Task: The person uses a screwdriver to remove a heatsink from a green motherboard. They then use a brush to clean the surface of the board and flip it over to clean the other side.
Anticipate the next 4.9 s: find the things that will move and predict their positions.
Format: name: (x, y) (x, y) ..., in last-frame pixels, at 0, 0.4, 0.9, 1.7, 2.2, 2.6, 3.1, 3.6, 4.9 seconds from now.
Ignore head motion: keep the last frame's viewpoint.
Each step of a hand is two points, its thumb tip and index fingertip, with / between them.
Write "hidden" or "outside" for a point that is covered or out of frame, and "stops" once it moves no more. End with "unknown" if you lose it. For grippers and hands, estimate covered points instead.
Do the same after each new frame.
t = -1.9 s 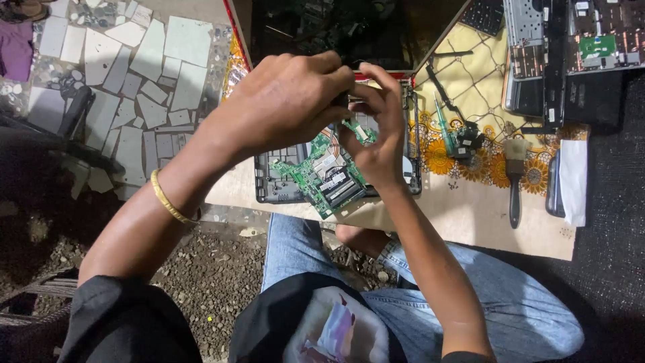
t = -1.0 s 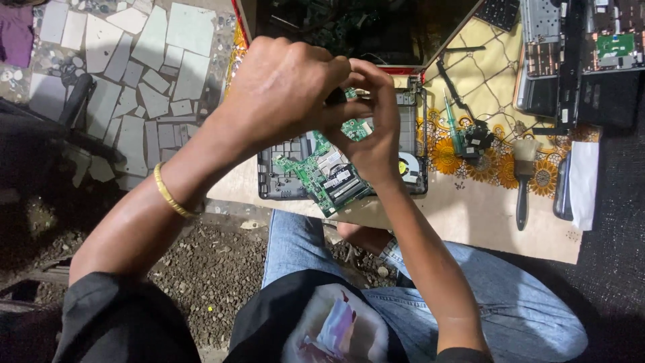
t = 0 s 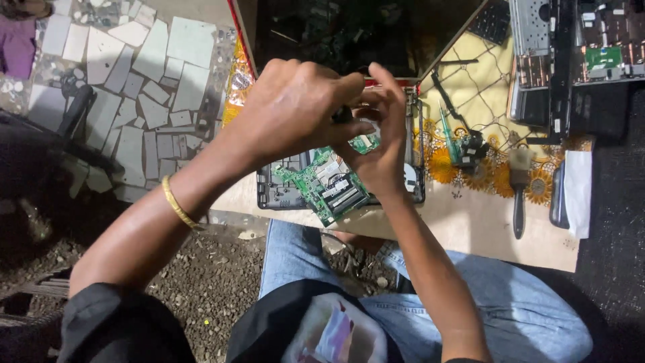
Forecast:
black-handled screwdriver: (342, 114) (338, 106) (336, 112) (350, 114) (310, 120) (311, 125) (314, 131) hidden (313, 136)
left hand: (370, 125)/(353, 91) (364, 129)/(343, 86) (359, 129)/(334, 99) (362, 131)/(359, 94) (328, 131)/(303, 114) (328, 135)/(304, 116) (328, 138)/(306, 122) (344, 166)/(348, 116) (346, 147)/(310, 113)
right hand: (326, 130)/(378, 71) (337, 127)/(386, 69) (351, 147)/(378, 69) (339, 135)/(363, 80) (311, 159)/(314, 129) (309, 153)/(309, 141) (312, 157)/(310, 135) (325, 163)/(319, 148) (307, 151)/(326, 84)

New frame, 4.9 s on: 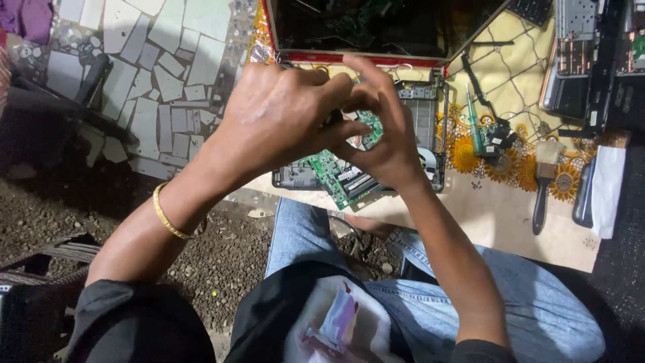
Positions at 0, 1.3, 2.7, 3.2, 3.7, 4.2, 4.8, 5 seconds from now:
black-handled screwdriver: (334, 118) (332, 125) (328, 132) (328, 117) (335, 122) (332, 123) (337, 121) (339, 122)
left hand: (368, 130)/(332, 92) (353, 143)/(328, 103) (342, 159)/(345, 96) (349, 136)/(333, 92) (349, 154)/(342, 97) (349, 142)/(334, 88) (350, 143)/(349, 90) (346, 136)/(363, 100)
right hand: (326, 134)/(352, 62) (324, 150)/(355, 76) (326, 149)/(351, 85) (319, 146)/(351, 77) (337, 145)/(357, 76) (324, 142)/(351, 68) (321, 146)/(341, 86) (339, 138)/(349, 85)

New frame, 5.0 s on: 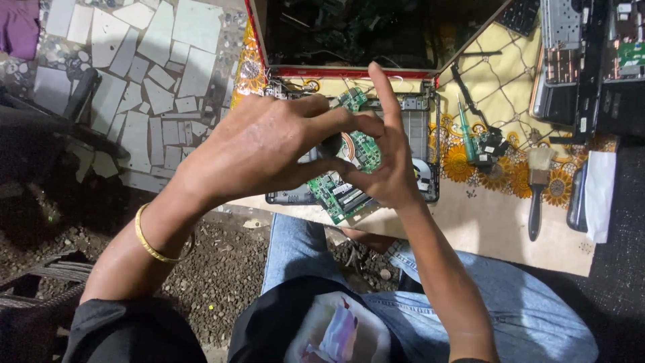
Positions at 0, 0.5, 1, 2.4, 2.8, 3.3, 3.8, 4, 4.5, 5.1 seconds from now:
left hand: (339, 159)/(355, 123) (341, 160)/(329, 117) (346, 167)/(347, 115) (341, 158)/(352, 132) (363, 159)/(309, 125) (359, 165)/(344, 140) (363, 164)/(346, 139) (362, 167)/(348, 142) (342, 191)/(358, 181) (376, 203)/(339, 176)
right hand: (332, 160)/(340, 107) (318, 167)/(346, 90) (319, 161)/(348, 97) (338, 170)/(334, 119) (326, 166)/(337, 129) (342, 171)/(349, 145) (343, 169)/(350, 145) (344, 174)/(350, 146) (347, 197)/(349, 166) (347, 199)/(359, 159)

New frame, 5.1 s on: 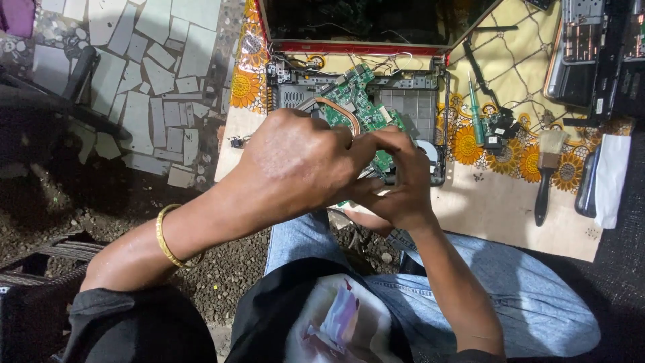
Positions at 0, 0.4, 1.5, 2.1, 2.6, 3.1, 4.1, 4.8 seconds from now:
left hand: (382, 182)/(344, 153) (370, 156)/(356, 162) (361, 178)/(370, 169) (366, 205)/(364, 192) (369, 152)/(333, 182) (392, 183)/(372, 157) (351, 183)/(333, 208) (405, 155)/(405, 137)
right hand: (352, 178)/(365, 136) (347, 194)/(373, 130) (382, 185)/(390, 177) (357, 199)/(359, 200) (365, 200)/(368, 206) (377, 165)/(373, 147) (359, 193)/(372, 189) (355, 165)/(370, 154)

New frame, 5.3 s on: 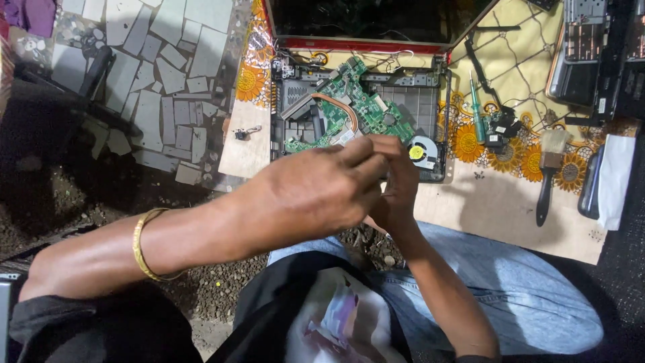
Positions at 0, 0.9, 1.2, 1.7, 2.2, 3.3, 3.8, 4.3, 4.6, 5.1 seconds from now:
left hand: (335, 175)/(361, 192) (353, 150)/(370, 141) (361, 154)/(363, 162) (358, 176)/(376, 163) (380, 143)/(359, 159) (351, 156)/(364, 147) (362, 139)/(357, 141) (353, 149)/(385, 127) (380, 187)/(355, 126) (355, 146)/(381, 126)
right hand: (350, 168)/(358, 155) (342, 171)/(373, 110) (346, 166)/(376, 121) (363, 165)/(379, 139) (366, 160)/(380, 150) (344, 178)/(386, 115) (335, 172)/(386, 110) (345, 156)/(392, 91) (339, 168)/(388, 96) (336, 176)/(373, 102)

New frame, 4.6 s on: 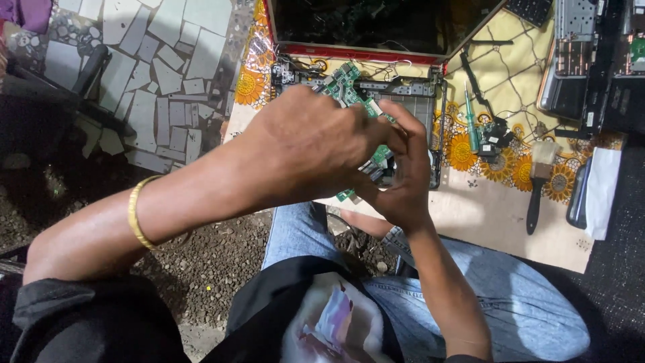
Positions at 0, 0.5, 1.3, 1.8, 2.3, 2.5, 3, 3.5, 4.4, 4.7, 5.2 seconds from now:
left hand: (379, 193)/(355, 133) (355, 152)/(381, 133) (380, 182)/(339, 145) (356, 166)/(382, 148) (385, 149)/(373, 137) (350, 158)/(387, 138) (385, 157)/(345, 149) (355, 163)/(390, 140) (373, 132)/(345, 148) (350, 140)/(348, 146) (367, 153)/(346, 168)
right hand: (339, 174)/(388, 105) (336, 181)/(374, 110) (343, 174)/(382, 123) (352, 176)/(379, 121) (343, 168)/(389, 113) (356, 171)/(390, 107) (342, 166)/(400, 104) (343, 161)/(408, 93) (334, 166)/(390, 99) (326, 187)/(378, 116) (338, 184)/(377, 128)

